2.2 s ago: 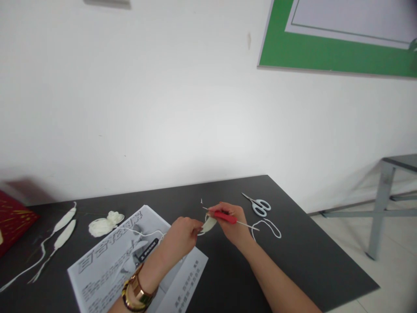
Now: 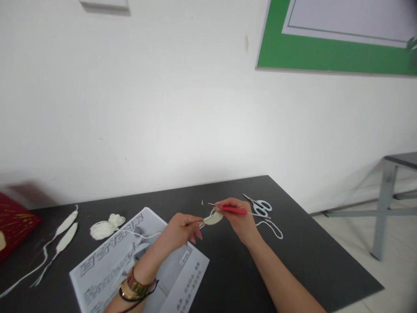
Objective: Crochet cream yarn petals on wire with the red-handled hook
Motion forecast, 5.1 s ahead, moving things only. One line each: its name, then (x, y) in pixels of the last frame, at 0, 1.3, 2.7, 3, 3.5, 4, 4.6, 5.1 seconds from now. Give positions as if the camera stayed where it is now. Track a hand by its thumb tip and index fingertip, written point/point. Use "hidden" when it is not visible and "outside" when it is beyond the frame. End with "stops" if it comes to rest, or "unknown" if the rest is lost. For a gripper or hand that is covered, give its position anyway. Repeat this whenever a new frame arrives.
red-handled crochet hook: (235, 210) (232, 220) (231, 220) (227, 220) (225, 216) stops
cream crocheted petal on wire: (214, 218) (208, 230) (201, 219) stops
left hand: (202, 222)/(206, 227) (181, 203)/(186, 205) (207, 215)/(191, 192) (204, 214)/(190, 192) (204, 214)/(187, 190) (204, 217)/(191, 190) stops
right hand: (215, 208)/(216, 205) (209, 220)/(210, 217) (212, 212)/(208, 210) (220, 208)/(207, 210) (210, 214)/(212, 213) (213, 211)/(212, 211) (210, 215)/(210, 213) (213, 213)/(212, 212)

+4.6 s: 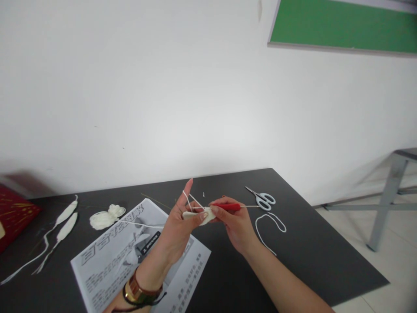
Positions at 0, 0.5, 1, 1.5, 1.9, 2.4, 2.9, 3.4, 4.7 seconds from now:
right hand: (212, 208)/(213, 206) (216, 206)/(215, 205) (216, 213)/(214, 206) (223, 207)/(215, 204) (218, 215)/(214, 206) (215, 216)/(214, 206) stops

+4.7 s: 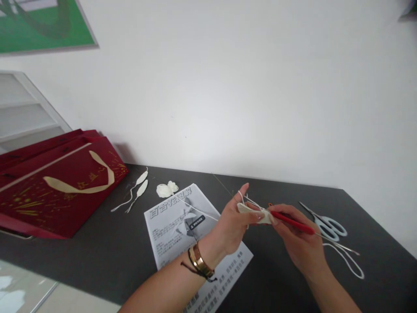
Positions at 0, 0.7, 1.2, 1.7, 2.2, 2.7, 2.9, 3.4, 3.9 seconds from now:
red-handled crochet hook: (291, 223) (287, 221) (287, 223) (285, 222) (288, 223) (292, 219) (295, 218) (292, 213) (294, 220)
left hand: (264, 215)/(247, 186) (262, 212)/(244, 181) (262, 209)/(241, 184) (262, 210)/(240, 180) (264, 212)/(240, 183) (265, 211)/(241, 183) (267, 212)/(241, 182) (267, 211)/(246, 182) (264, 208)/(241, 180)
right hand: (272, 218)/(273, 212) (268, 217)/(268, 210) (268, 217)/(267, 211) (265, 217)/(266, 211) (268, 214)/(268, 211) (273, 213)/(270, 209) (279, 209)/(272, 207) (282, 208)/(281, 206) (278, 215)/(278, 211)

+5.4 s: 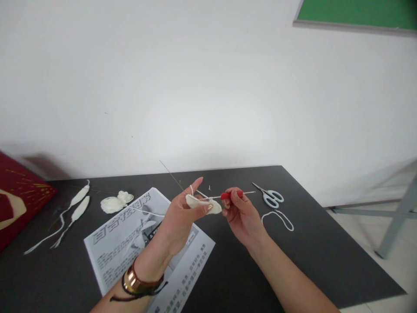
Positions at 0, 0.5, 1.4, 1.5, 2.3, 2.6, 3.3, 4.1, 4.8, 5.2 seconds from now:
red-handled crochet hook: (232, 195) (244, 196) (249, 211) (243, 217) (228, 217) (226, 222) (258, 205) (236, 193) (238, 194) (238, 198)
cream crocheted petal on wire: (204, 204) (208, 212) (204, 210) (202, 209) (199, 199) (199, 199) (206, 211) (203, 203) stops
left hand: (211, 203)/(200, 178) (218, 213)/(209, 184) (214, 211)/(204, 184) (212, 209)/(202, 182) (206, 197)/(194, 176) (205, 197)/(187, 168) (216, 215)/(211, 181) (211, 202)/(205, 179) (211, 202)/(206, 181) (211, 199)/(195, 173)
right hand: (233, 191)/(229, 192) (244, 190)/(243, 197) (237, 210)/(233, 213) (231, 217)/(227, 218) (224, 220)/(215, 215) (220, 226)/(213, 219) (251, 203)/(246, 210) (237, 187)/(233, 191) (236, 191)/(231, 192) (234, 197)/(230, 196)

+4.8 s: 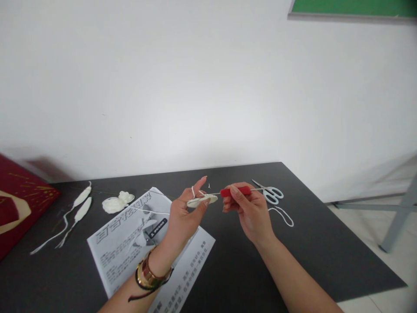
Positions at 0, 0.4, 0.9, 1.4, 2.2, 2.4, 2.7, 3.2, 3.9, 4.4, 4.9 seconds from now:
red-handled crochet hook: (235, 191) (235, 194) (234, 193) (233, 205) (248, 201) (246, 203) (247, 206) (248, 209) (239, 198) (242, 195) (243, 197)
cream crocheted petal on wire: (202, 201) (201, 200) (202, 202) (198, 197) (196, 212) (195, 217) (196, 224) (197, 224) (197, 218) (196, 212) (198, 212)
left hand: (209, 200)/(204, 179) (208, 196)/(193, 172) (208, 199)/(194, 174) (203, 196)/(194, 173) (201, 217)/(207, 181) (199, 224)/(211, 189) (200, 232)/(216, 196) (201, 233)/(217, 198) (207, 222)/(214, 194) (205, 214)/(209, 183) (207, 216)/(211, 184)
right hand: (233, 188)/(229, 190) (231, 194)/(227, 193) (231, 190)/(227, 190) (226, 205)/(222, 201) (243, 203)/(239, 201) (244, 206)/(240, 206) (245, 210)/(241, 210) (243, 214)/(241, 214) (239, 193)/(235, 197) (241, 190)/(239, 195) (242, 194)/(239, 197)

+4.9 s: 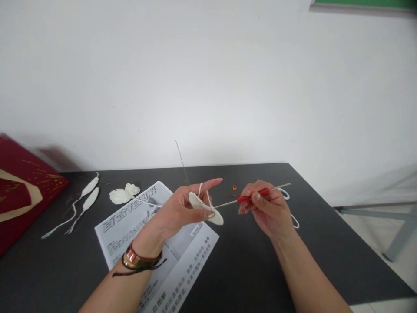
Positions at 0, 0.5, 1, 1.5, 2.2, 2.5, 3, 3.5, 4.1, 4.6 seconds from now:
red-handled crochet hook: (253, 196) (243, 191) (233, 211) (251, 199) (258, 200) (254, 198) (238, 191) (240, 193) (237, 210) (238, 196)
cream crocheted petal on wire: (206, 209) (208, 200) (209, 198) (207, 202) (203, 213) (204, 215) (210, 202) (208, 202) (207, 198) (210, 212)
left hand: (216, 212)/(220, 181) (218, 201)/(213, 171) (218, 197)/(209, 173) (215, 204)/(214, 174) (210, 219)/(219, 187) (212, 221)/(222, 196) (221, 205)/(221, 181) (217, 204)/(219, 197) (216, 197)/(214, 175) (220, 217)/(223, 190)
right hand: (253, 193)/(249, 196) (243, 187)/(237, 187) (229, 215)/(220, 209) (247, 198)/(243, 197) (257, 201)/(252, 200) (255, 194)/(251, 197) (237, 188)/(232, 189) (238, 189)/(232, 190) (230, 212)/(225, 206) (240, 189)/(237, 196)

